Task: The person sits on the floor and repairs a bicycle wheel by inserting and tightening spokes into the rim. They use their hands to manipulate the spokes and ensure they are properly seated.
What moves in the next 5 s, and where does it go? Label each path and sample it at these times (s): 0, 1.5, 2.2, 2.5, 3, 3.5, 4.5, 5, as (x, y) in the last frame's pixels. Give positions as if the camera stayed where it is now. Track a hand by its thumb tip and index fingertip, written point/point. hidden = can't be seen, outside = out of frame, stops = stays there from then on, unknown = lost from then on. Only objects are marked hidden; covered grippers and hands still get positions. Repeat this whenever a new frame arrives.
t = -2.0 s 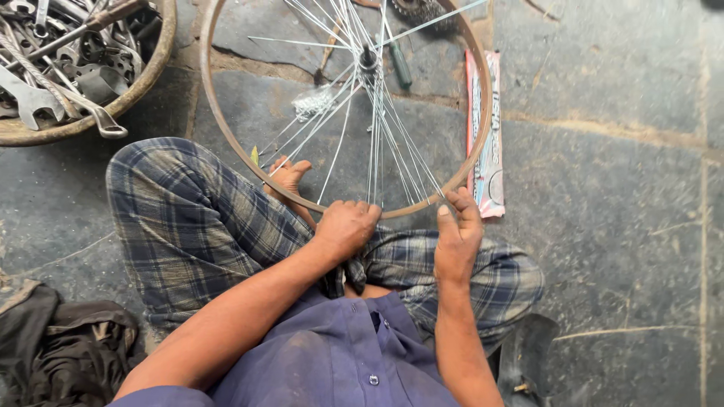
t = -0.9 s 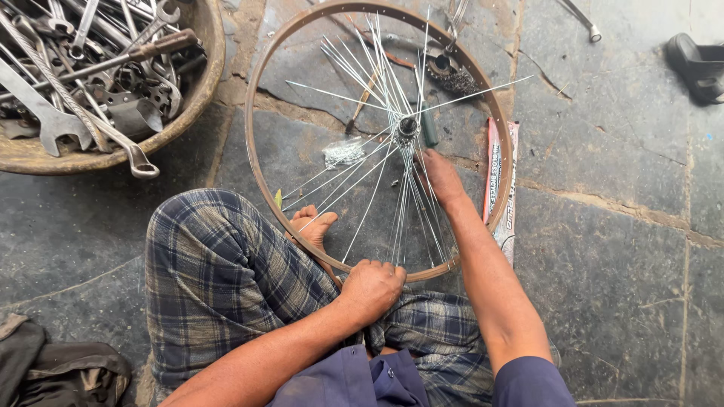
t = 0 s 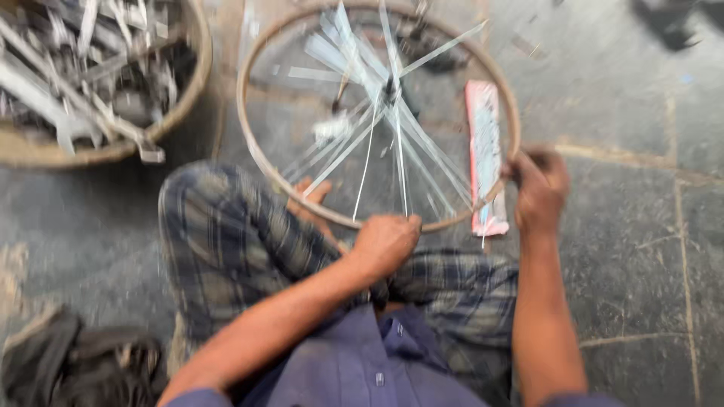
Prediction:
bicycle wheel with rusty rim and loose spokes: (381, 111) (407, 127) (406, 121) (403, 130) (402, 134) (398, 131) (387, 131) (390, 128)
left hand: (410, 232)/(407, 230) (417, 236)/(425, 225) (415, 237)/(422, 227) (419, 241)/(426, 233) (420, 241)/(427, 233) (418, 241)/(426, 233) (411, 247)/(410, 239) (404, 250)/(402, 245)
right hand: (522, 159)/(524, 154) (423, 249)/(423, 248) (419, 252)/(420, 253) (423, 255)/(415, 262) (427, 255)/(420, 260) (424, 255)/(412, 261) (418, 251)/(410, 254) (435, 252)/(425, 253)

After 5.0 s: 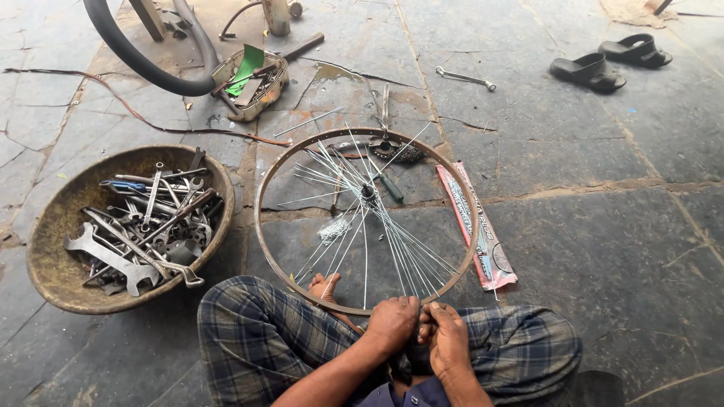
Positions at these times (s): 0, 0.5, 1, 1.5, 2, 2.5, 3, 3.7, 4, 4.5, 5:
left hand: (411, 312)/(408, 308) (413, 313)/(409, 309) (412, 319)/(409, 316) (410, 316)/(407, 313) (408, 314)/(405, 310) (417, 318)/(407, 305) (351, 225)/(343, 213) (339, 205)/(343, 204) (330, 199)/(333, 199) (351, 202)/(353, 191) (386, 208)/(381, 206)
right hand: (436, 305)/(429, 308) (435, 305)/(426, 309) (429, 239)/(441, 228) (440, 235)/(445, 235) (421, 235)/(432, 221) (429, 235)/(451, 211) (447, 226)/(454, 222) (444, 224)/(455, 229) (426, 250)/(435, 264) (428, 255)/(433, 270) (429, 255)/(433, 267)

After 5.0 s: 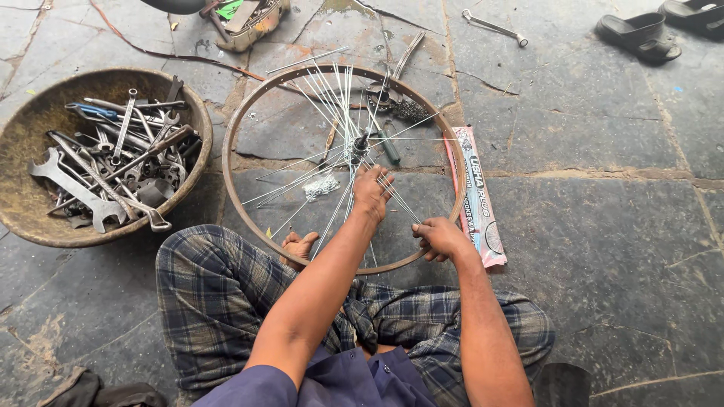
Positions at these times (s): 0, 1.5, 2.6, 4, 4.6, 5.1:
left hand: (377, 168)/(372, 164) (370, 154)/(372, 152) (363, 151)/(359, 148) (348, 153)/(356, 149) (350, 152)/(363, 150) (365, 151)/(377, 149)
right hand: (414, 226)/(417, 238) (411, 225)/(420, 238) (416, 215)/(426, 227) stops

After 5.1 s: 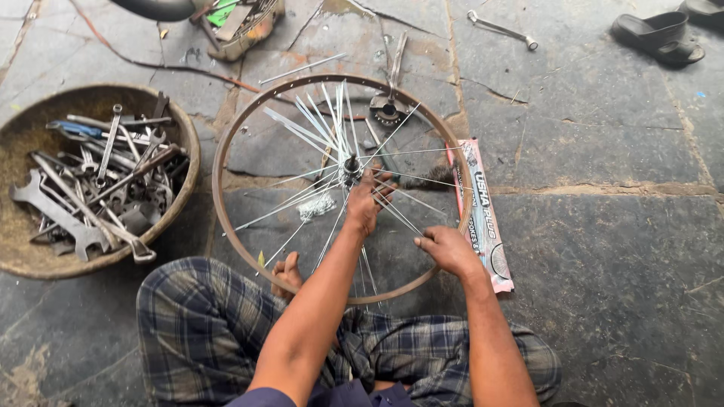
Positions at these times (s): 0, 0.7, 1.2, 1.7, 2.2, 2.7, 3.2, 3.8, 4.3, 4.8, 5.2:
left hand: (365, 171)/(378, 168) (354, 189)/(373, 180) (369, 195)/(371, 185) (373, 194)/(374, 199) (367, 187)/(375, 200) (370, 191)/(376, 203) (370, 190)/(378, 203) (365, 189)/(377, 201) (374, 191)/(382, 197) (357, 188)/(375, 191) (389, 204)/(393, 206)
right hand: (417, 240)/(428, 247) (427, 223)/(433, 226) (426, 222)/(431, 228) (421, 233)/(426, 226) (423, 228)/(435, 202) (397, 252)/(417, 254) (405, 265)/(410, 265) (396, 248)/(407, 259) (396, 238)/(402, 247) (398, 236)/(399, 236) (390, 254)/(387, 248)

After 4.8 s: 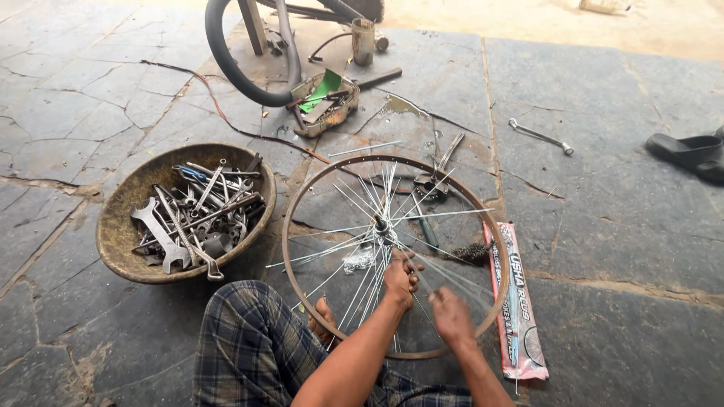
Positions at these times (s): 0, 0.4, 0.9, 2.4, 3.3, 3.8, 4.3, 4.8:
bicycle wheel with rusty rim and loose spokes: (391, 246) (391, 249) (389, 247) (388, 232) (385, 231) (371, 225) (372, 223) (381, 224)
left hand: (395, 250)/(411, 255) (423, 268)/(426, 272) (424, 282)/(429, 289) (424, 313)/(427, 321) (425, 336)/(425, 328) (405, 316)/(405, 323) (410, 313)/(406, 320) (415, 313)/(412, 317)
right hand: (428, 299)/(429, 300) (419, 314)/(417, 308) (446, 298)/(439, 290) (468, 284)/(471, 283) (377, 239)/(399, 217) (381, 205)/(397, 205) (384, 224)/(401, 206) (366, 286)/(373, 277)

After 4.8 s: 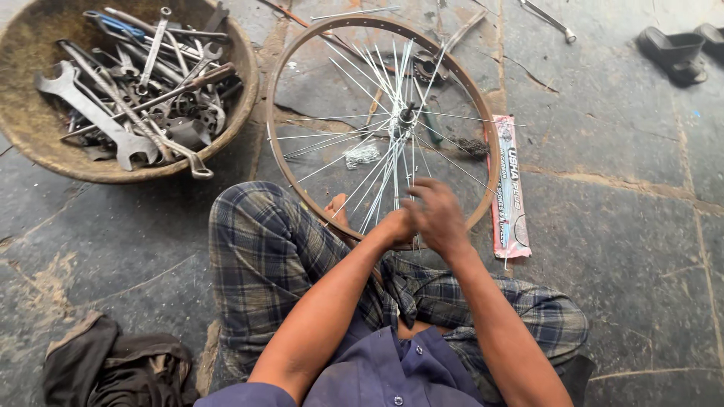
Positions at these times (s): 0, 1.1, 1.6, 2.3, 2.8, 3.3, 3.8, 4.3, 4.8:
bicycle wheel with rusty rim and loose spokes: (389, 129) (388, 132) (384, 130) (389, 133) (398, 138) (392, 140) (408, 156) (404, 156) (388, 151)
small clear bag of spoke nipples: (362, 155) (335, 184) (503, 249) hidden hidden (488, 282) stops
left hand: (419, 225)/(413, 228) (431, 228)/(429, 228) (416, 230)/(411, 238) (425, 232)/(411, 238) (423, 227)/(414, 239) (428, 221)/(403, 232) (425, 226)/(415, 237) (429, 233)/(423, 242) (417, 245)/(430, 238)
right hand: (406, 202)/(411, 192) (348, 180)/(344, 176) (505, 254)/(510, 247) (424, 182)/(420, 166) (426, 186)/(428, 181) (455, 250)/(455, 245) (432, 298)/(427, 287) (432, 295)/(427, 286) (406, 330)/(409, 309)

